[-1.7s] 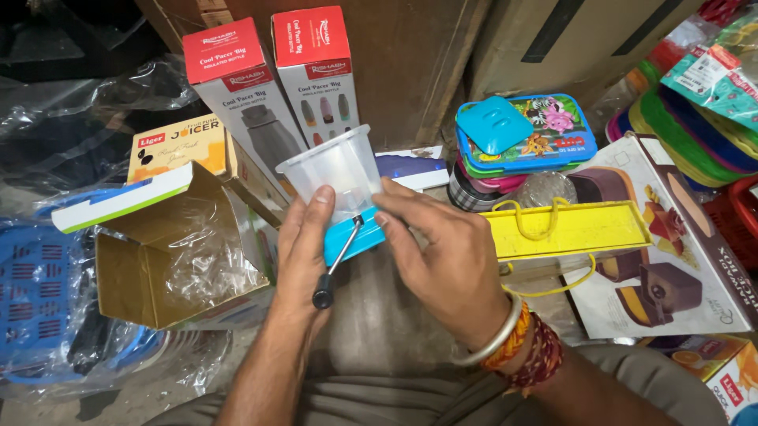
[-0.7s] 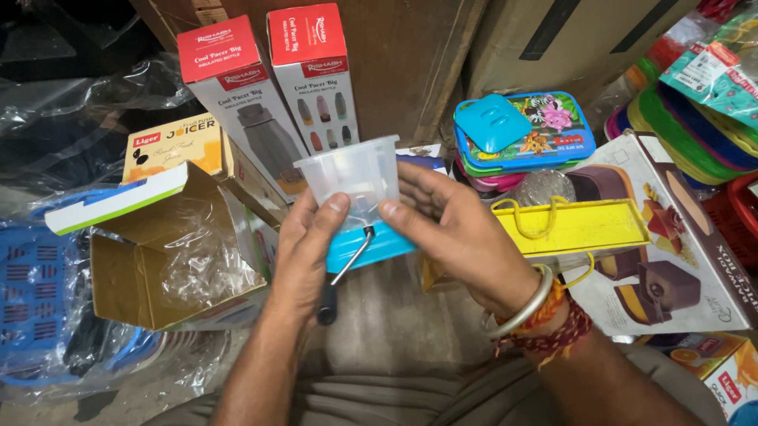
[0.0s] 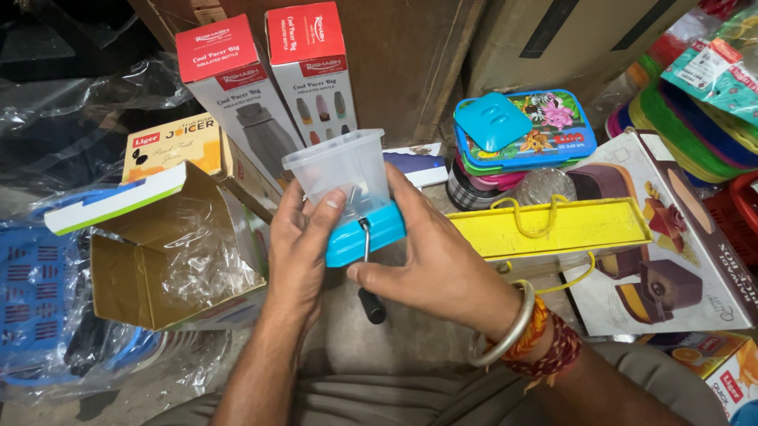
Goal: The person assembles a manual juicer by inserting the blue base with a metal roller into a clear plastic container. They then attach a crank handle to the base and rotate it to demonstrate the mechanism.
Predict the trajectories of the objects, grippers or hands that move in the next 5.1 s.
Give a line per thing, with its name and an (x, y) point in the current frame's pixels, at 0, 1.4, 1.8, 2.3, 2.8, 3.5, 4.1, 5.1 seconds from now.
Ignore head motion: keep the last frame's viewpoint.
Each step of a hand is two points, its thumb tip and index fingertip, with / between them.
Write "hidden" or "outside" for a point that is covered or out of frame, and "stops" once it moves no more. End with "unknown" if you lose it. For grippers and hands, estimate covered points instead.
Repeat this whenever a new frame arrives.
clear hand-crank juicer top with blue base: (349, 199) (357, 190) (379, 187) (358, 192) (372, 165) (360, 196) (392, 184) (318, 186)
left hand: (337, 194)/(331, 165) (374, 231)/(310, 155) (367, 217)/(324, 158) (327, 198)/(317, 163) (312, 201)/(346, 152) (309, 191)/(350, 178) (379, 207)/(299, 165) (305, 189)/(315, 178)
right hand: (357, 273)/(378, 156) (391, 227)/(379, 204) (410, 190)/(406, 180) (396, 209)/(395, 193) (423, 177)/(423, 170) (369, 230)/(381, 202) (416, 177)/(416, 157) (418, 178)/(421, 142)

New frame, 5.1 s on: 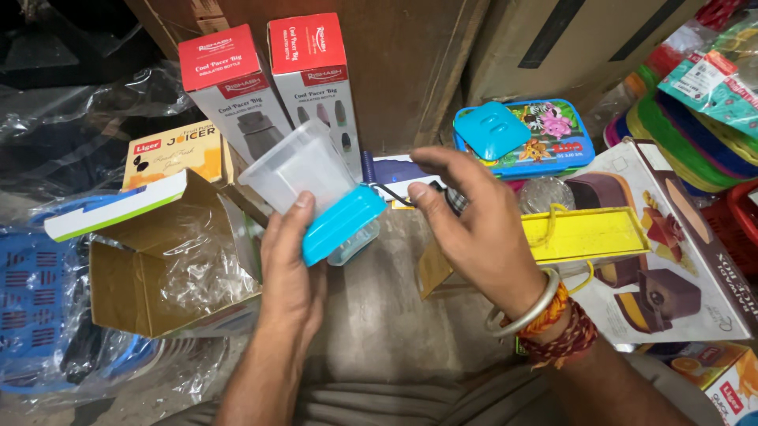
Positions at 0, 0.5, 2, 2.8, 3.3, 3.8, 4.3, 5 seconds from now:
clear hand-crank juicer top with blue base: (315, 195) (312, 189) (350, 183) (363, 202) (370, 189) (369, 186) (381, 184) (336, 172)
left hand: (302, 198)/(313, 186) (279, 191)/(314, 180) (321, 200)/(355, 190) (315, 203)/(336, 179) (352, 221)/(323, 163) (369, 239)/(317, 159) (385, 234)/(332, 160) (340, 209)/(305, 164)
right hand: (414, 189)/(418, 153) (406, 196)/(408, 170) (427, 171)/(392, 167) (381, 255)/(401, 154) (388, 251)/(397, 150) (397, 229)/(400, 175) (401, 218)/(420, 187) (383, 227)/(412, 143)

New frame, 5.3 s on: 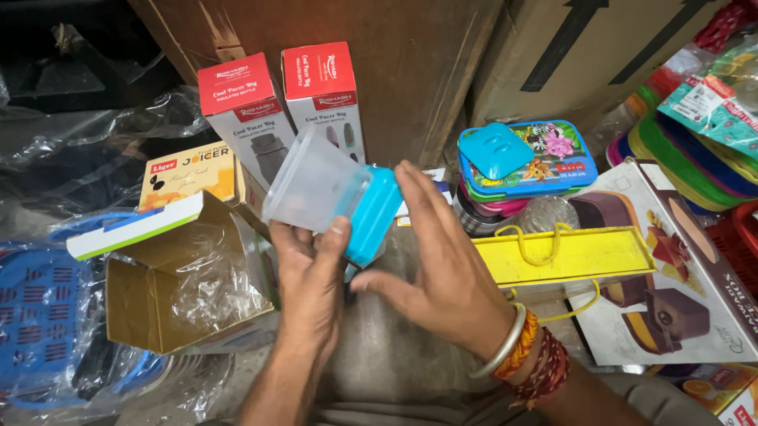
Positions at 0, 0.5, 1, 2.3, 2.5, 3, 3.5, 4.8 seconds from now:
clear hand-crank juicer top with blue base: (334, 196) (360, 191) (323, 207) (361, 220) (355, 218) (327, 200) (352, 206) (370, 200)
left hand: (339, 223)/(297, 187) (324, 230)/(313, 180) (336, 239)/(308, 179) (381, 260)/(334, 184) (383, 259)/(337, 185) (363, 237)/(305, 176) (375, 240)/(315, 176) (291, 216)/(355, 188)
right hand: (363, 286)/(407, 174) (429, 212)/(402, 180) (449, 177)/(408, 190) (459, 184)/(447, 157) (447, 203)/(436, 158) (432, 204)/(421, 180) (444, 198)/(441, 176) (410, 226)/(409, 219)

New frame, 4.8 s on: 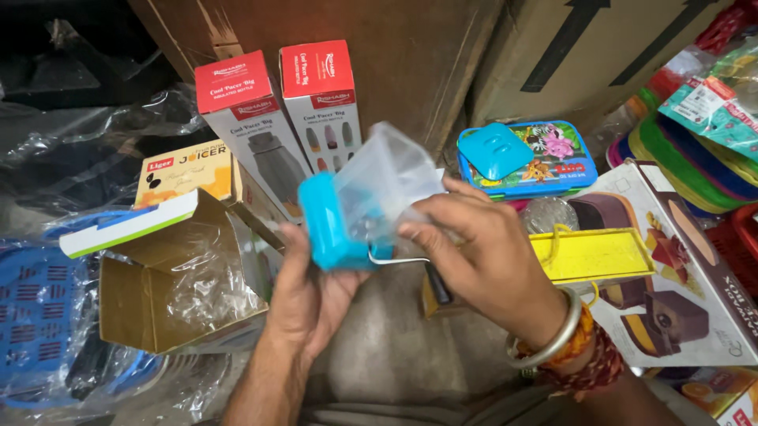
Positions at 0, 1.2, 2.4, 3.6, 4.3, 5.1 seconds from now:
clear hand-crank juicer top with blue base: (365, 201) (361, 202) (355, 223) (348, 226) (307, 201) (344, 204)
left hand: (285, 217)/(350, 189) (293, 211)/(359, 198) (361, 264)/(341, 193) (365, 266)/(313, 178) (346, 245)/(296, 169) (368, 251)/(314, 173)
right hand: (405, 228)/(404, 220) (406, 226)/(441, 152) (415, 207)/(430, 151) (423, 203)/(430, 153) (417, 244)/(418, 216) (462, 178)/(455, 151)

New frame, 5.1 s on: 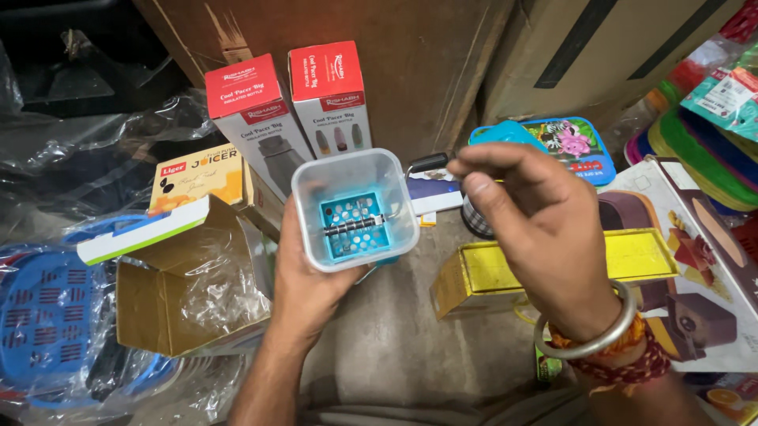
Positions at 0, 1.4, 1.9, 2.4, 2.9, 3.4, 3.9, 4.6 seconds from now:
clear hand-crank juicer top with blue base: (354, 213) (376, 212) (415, 179) (417, 179) (407, 193) (361, 228) (357, 241) (360, 242)
small clear plastic bottom container: hidden hidden (358, 247) (361, 251) (376, 261) (374, 272) (368, 285) (369, 285)
left hand: (379, 258)/(324, 181) (331, 221)/(304, 180) (376, 263)/(316, 228) (373, 275)/(315, 219) (373, 280)/(333, 222) (354, 283)/(326, 243) (350, 284)/(336, 250) (353, 286)/(337, 249)
right hand: (475, 186)/(467, 159) (412, 238)/(411, 216) (445, 214)/(442, 196) (447, 218)/(444, 200) (431, 230)/(433, 216) (389, 260)/(386, 246) (396, 279)/(372, 257) (395, 275)/(373, 257)

